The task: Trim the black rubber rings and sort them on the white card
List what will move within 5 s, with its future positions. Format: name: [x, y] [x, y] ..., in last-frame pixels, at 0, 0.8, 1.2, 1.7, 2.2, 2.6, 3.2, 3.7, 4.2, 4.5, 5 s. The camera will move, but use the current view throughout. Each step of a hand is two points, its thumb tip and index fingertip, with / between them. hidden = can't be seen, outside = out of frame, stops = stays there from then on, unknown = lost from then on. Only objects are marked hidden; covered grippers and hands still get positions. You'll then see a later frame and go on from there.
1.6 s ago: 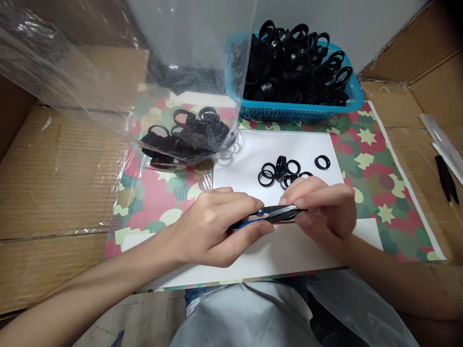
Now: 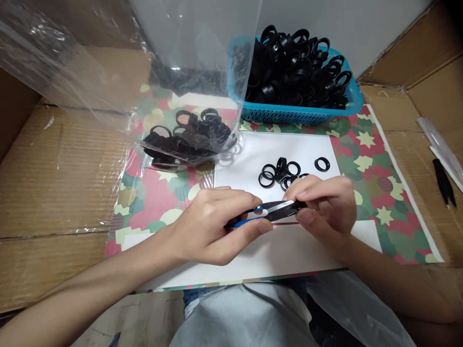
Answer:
blue-handled thread snips: [259, 213] [261, 212] [262, 214] [261, 215] [252, 203] [258, 211] [259, 214] [260, 215] [260, 216] [260, 217] [252, 205]
left hand: [268, 223]/[256, 226] [273, 221]/[265, 223] [274, 222]/[261, 229] [274, 224]/[259, 232] [264, 212]/[255, 217] [268, 220]/[257, 225] [266, 223]/[257, 230] [268, 226]/[259, 230] [269, 226]/[259, 233] [268, 225]/[259, 234] [262, 211]/[256, 218]
right hand: [298, 214]/[305, 208] [297, 214]/[304, 210] [293, 217]/[304, 212] [293, 219]/[300, 217] [300, 210]/[306, 201] [299, 210]/[304, 206] [302, 215]/[308, 217] [301, 216]/[308, 219] [300, 219]/[305, 224] [298, 219]/[302, 225] [298, 217]/[305, 212]

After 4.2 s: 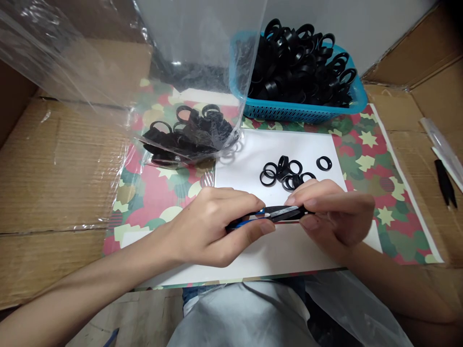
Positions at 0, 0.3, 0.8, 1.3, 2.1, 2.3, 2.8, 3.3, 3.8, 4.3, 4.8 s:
blue-handled thread snips: [262, 215] [262, 216] [254, 203] [255, 204] [250, 196] [253, 208] [251, 208] [248, 208] stops
black rubber ring: [293, 213] [290, 214] [291, 210] [293, 209] [300, 204] [307, 202] [280, 218] [272, 215] [271, 212] [270, 205] [262, 210]
left hand: [272, 225]/[260, 232] [271, 223]/[260, 233] [264, 209]/[258, 216] [266, 211]/[256, 220] [261, 203]/[249, 203] [258, 214]/[248, 205] [274, 230]/[271, 217] [264, 224]/[265, 216] [260, 216]/[263, 217] [263, 222]/[268, 207] [267, 223]/[263, 203]
right hand: [303, 218]/[309, 223] [300, 218]/[306, 225] [302, 216]/[309, 211] [306, 214]/[311, 208] [316, 204]/[313, 198] [323, 203]/[322, 199] [292, 221]/[291, 214] [356, 156]/[351, 166] [286, 203]/[279, 211] [285, 201]/[280, 212] [278, 200]/[273, 207]

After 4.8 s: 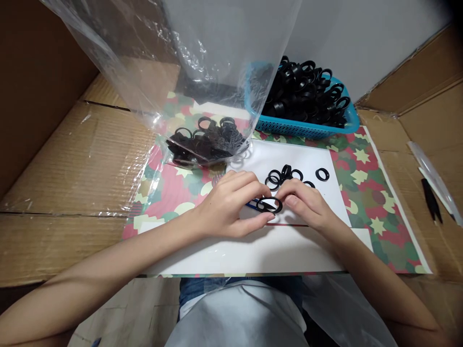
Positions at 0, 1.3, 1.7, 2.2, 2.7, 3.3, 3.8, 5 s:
black rubber ring: [270, 204] [265, 208] [257, 222] [257, 222] [257, 223] [269, 217] [274, 208] [277, 202]
left hand: [273, 216]/[270, 200] [273, 217]/[273, 210] [276, 209]/[269, 204] [255, 284]/[260, 273] [250, 228]/[258, 215] [266, 224]/[267, 215] [269, 216]/[269, 208] [273, 209]/[270, 206]
right hand: [283, 198]/[278, 205] [267, 207]/[270, 213] [269, 206]/[276, 214] [272, 196]/[278, 208] [271, 193]/[277, 204] [283, 209]/[275, 210] [284, 213]/[281, 211] [286, 205]/[283, 206]

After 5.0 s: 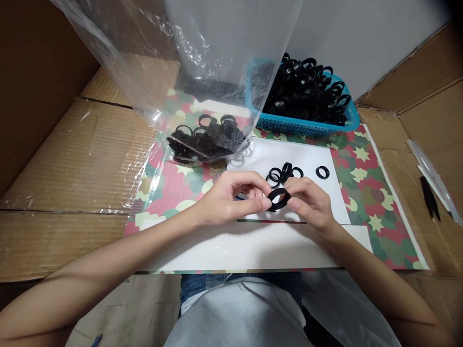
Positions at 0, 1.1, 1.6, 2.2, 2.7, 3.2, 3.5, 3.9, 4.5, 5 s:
black rubber ring: [278, 199] [286, 211] [283, 210] [276, 202] [275, 202] [279, 205] [279, 207] [273, 202] stops
left hand: [274, 205]/[271, 203] [279, 224]/[285, 195] [283, 223]/[281, 204] [279, 215]/[270, 201] [278, 214]/[269, 197] [281, 224]/[275, 199] [285, 229]/[279, 197] [282, 222]/[268, 198] stops
right hand: [287, 202]/[283, 203] [291, 210]/[297, 212] [286, 209]/[289, 206] [303, 237]/[281, 211] [310, 218]/[291, 207] [285, 214]/[282, 197] [286, 216]/[280, 197] [283, 211]/[280, 196] [286, 209]/[281, 200] [286, 207]/[280, 197]

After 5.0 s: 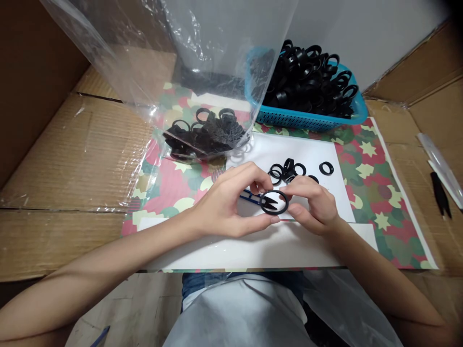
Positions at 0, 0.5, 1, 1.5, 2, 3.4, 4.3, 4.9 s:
black rubber ring: [274, 202] [278, 199] [276, 196] [282, 189] [254, 178] [247, 179] stops
black rubber ring: hidden hidden hidden hidden hidden [291, 183] [291, 183] [288, 204]
left hand: [281, 221]/[271, 195] [283, 225]/[273, 195] [275, 203]/[272, 198] [272, 197]/[269, 189] [261, 152]/[257, 148] [248, 191]/[253, 168] [257, 188]/[258, 174] [264, 186]/[264, 185]
right hand: [287, 205]/[281, 195] [299, 212]/[288, 208] [289, 214]/[283, 215] [299, 203]/[294, 203] [261, 180]/[262, 184] [306, 162]/[300, 157] [316, 166]/[321, 175] [295, 193]/[307, 201]

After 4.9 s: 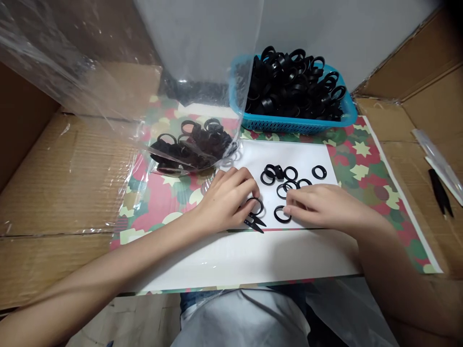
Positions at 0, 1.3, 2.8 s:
black rubber ring: [255, 205] hidden [239, 194]
left hand: [255, 198]/[255, 196] [269, 226]/[271, 209] [238, 201]/[243, 183]
right hand: [288, 203]/[301, 211] [287, 215]/[282, 215] [285, 209]/[286, 213]

